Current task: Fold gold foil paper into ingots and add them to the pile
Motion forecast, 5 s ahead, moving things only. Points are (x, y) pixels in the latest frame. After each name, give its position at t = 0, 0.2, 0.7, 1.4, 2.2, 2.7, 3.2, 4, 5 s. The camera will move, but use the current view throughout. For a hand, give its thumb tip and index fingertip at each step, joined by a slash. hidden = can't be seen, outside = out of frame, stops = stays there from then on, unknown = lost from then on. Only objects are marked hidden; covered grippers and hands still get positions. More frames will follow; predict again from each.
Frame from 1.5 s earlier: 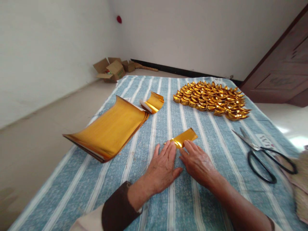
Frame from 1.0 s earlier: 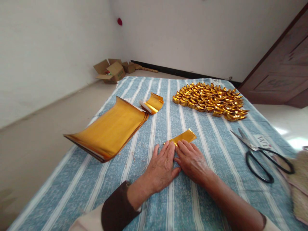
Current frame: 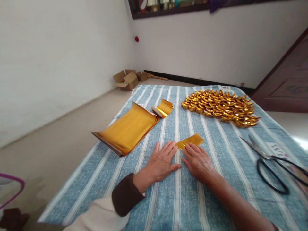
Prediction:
small folded gold foil piece: (189, 142) (189, 142) (189, 142) (189, 143) (188, 142) (189, 141) (189, 141) (188, 142) (183, 152)
left hand: (181, 166)/(178, 149) (176, 163)/(172, 147) (164, 169)/(157, 150) (166, 190)/(162, 164) (165, 162)/(155, 149) (184, 159)/(186, 148) (185, 156)/(188, 149) (186, 151)/(184, 150) (181, 142)/(186, 145)
right hand: (183, 158)/(182, 150) (183, 158)/(182, 150) (183, 158)/(182, 151) (184, 158)/(182, 151) (184, 158)/(182, 151) (185, 157)/(180, 149) (194, 150)/(187, 150) (196, 140)/(194, 139) (188, 151)/(188, 158)

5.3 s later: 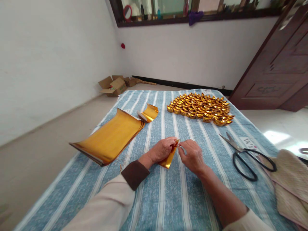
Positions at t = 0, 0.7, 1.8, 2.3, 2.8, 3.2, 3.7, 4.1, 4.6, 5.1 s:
small folded gold foil piece: (170, 156) (170, 153) (169, 151) stops
left hand: (172, 146)/(176, 149) (164, 162)/(169, 162) (163, 159)/(166, 160) (165, 153)/(167, 157) (164, 161)/(167, 156) (170, 176)/(171, 161) (171, 177)/(171, 160) (171, 177)/(172, 159) stops
right hand: (179, 146)/(178, 150) (173, 152)/(173, 151) (170, 159)/(173, 156) (170, 155)/(173, 157) stops

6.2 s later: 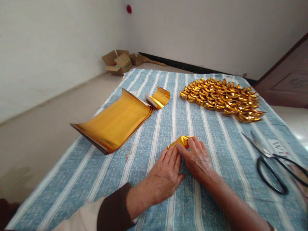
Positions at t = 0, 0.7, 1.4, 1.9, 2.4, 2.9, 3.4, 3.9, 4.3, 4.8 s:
left hand: (186, 176)/(183, 154) (185, 174)/(185, 153) (179, 175)/(175, 154) (181, 167)/(180, 149) (183, 173)/(178, 150) (184, 172)/(181, 152) (182, 172)/(179, 153) (176, 147)/(175, 150) (174, 147)/(176, 143) (177, 143)/(177, 145)
right hand: (183, 150)/(177, 144) (183, 151)/(177, 143) (183, 150)/(176, 143) (182, 150)/(176, 143) (182, 148)/(182, 140) (184, 148)/(181, 139) (186, 148)/(183, 138) (191, 138)/(186, 134) (190, 139)/(188, 137) (195, 145)/(194, 145)

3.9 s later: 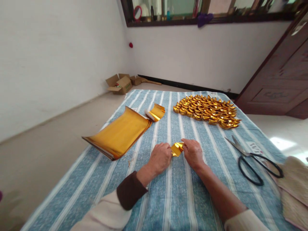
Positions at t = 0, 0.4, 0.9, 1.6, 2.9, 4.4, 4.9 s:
small folded gold foil piece: (177, 149) (177, 149) (179, 148) (176, 156) stops
left hand: (172, 153)/(171, 155) (170, 153)/(172, 150) (173, 149)/(172, 151) (175, 159)/(174, 161) (173, 157)/(176, 152) stops
right hand: (184, 144)/(180, 141) (184, 146)/(182, 145) (186, 148)/(186, 149) (183, 159)/(186, 162) (182, 155)/(185, 157) stops

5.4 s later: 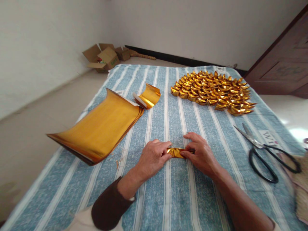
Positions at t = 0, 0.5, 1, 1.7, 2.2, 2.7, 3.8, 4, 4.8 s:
left hand: (171, 153)/(171, 154) (172, 154)/(170, 153) (171, 153)/(170, 154) (173, 156)/(169, 155) (173, 155)/(169, 155) (170, 154)/(169, 155) (165, 154)/(165, 160) (164, 153)/(164, 161) (160, 153)/(162, 159)
right hand: (183, 150)/(184, 154) (183, 150)/(185, 152) (183, 150)/(179, 153) (179, 157)/(176, 155) (177, 160)/(176, 151) stops

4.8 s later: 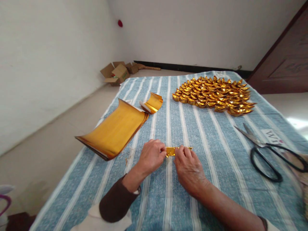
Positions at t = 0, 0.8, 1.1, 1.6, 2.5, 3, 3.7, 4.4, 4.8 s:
small folded gold foil piece: (172, 151) (172, 152) (175, 149) (175, 149) (176, 150) (177, 150) stops
left hand: (163, 152)/(165, 157) (167, 152)/(166, 156) (173, 163)/(178, 155) (172, 165)/(176, 153) (174, 164)/(177, 153) (174, 164)/(179, 154) stops
right hand: (178, 159)/(177, 152) (179, 159)/(176, 153) (181, 161)/(175, 152) (181, 161)/(174, 152) (180, 162)/(178, 151) (180, 163)/(179, 152) (183, 165)/(182, 155) stops

